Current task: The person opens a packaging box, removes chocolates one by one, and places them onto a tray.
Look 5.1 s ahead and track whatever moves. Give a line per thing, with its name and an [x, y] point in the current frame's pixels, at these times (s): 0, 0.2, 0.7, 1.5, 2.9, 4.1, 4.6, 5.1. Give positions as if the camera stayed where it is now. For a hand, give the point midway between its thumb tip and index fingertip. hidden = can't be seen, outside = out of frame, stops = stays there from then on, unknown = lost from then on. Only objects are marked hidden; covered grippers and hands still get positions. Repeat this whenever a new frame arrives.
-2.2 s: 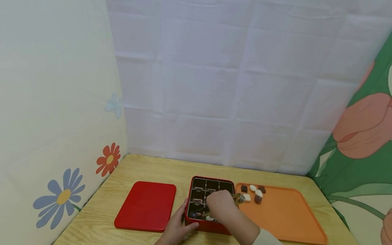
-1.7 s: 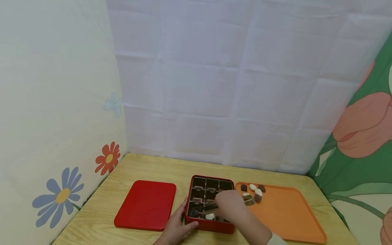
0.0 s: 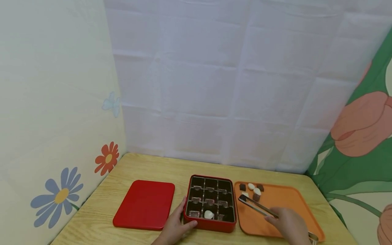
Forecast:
metal tongs: [276, 217] [277, 219] [277, 222] [276, 216] [244, 208] [234, 207] [244, 209] [255, 210]
dark round chocolate: [243, 198] [244, 202] [245, 206] stops
white chocolate: [209, 214] [209, 214] [209, 214] [209, 214] [209, 214] [209, 214] [212, 211] [218, 203]
right hand: [258, 217] [260, 222] [261, 226] [258, 216] [230, 213] [224, 216] [229, 214] [238, 214]

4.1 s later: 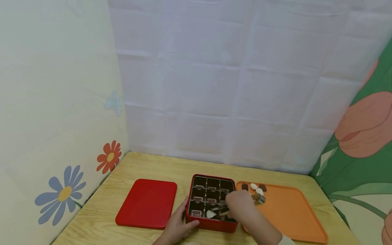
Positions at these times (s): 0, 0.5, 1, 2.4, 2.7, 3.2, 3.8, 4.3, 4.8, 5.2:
metal tongs: [236, 207] [245, 209] [257, 211] [292, 226] [292, 226] [291, 226] [291, 223] [281, 219] [275, 215] [268, 209]
white chocolate: [211, 214] [213, 210] [220, 203] [261, 208] stops
right hand: [226, 216] [231, 214] [240, 214] [279, 228] [277, 227] [276, 228] [274, 222] [264, 220] [258, 219] [253, 215]

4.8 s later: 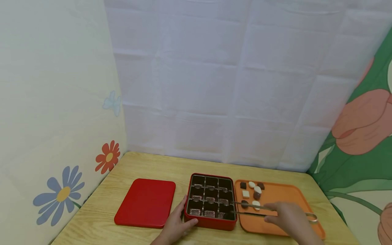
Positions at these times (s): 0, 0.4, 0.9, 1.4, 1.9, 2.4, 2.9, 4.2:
metal tongs: [273, 212] [265, 207] [257, 201] [248, 200] [248, 202] [259, 206] [266, 209] [295, 221]
dark round chocolate: [230, 216] [230, 216] [230, 216] [230, 216] [229, 214] [224, 207] [228, 202] [266, 203]
right hand: [256, 217] [251, 213] [245, 211] [241, 207] [241, 208] [244, 213] [249, 213] [283, 225]

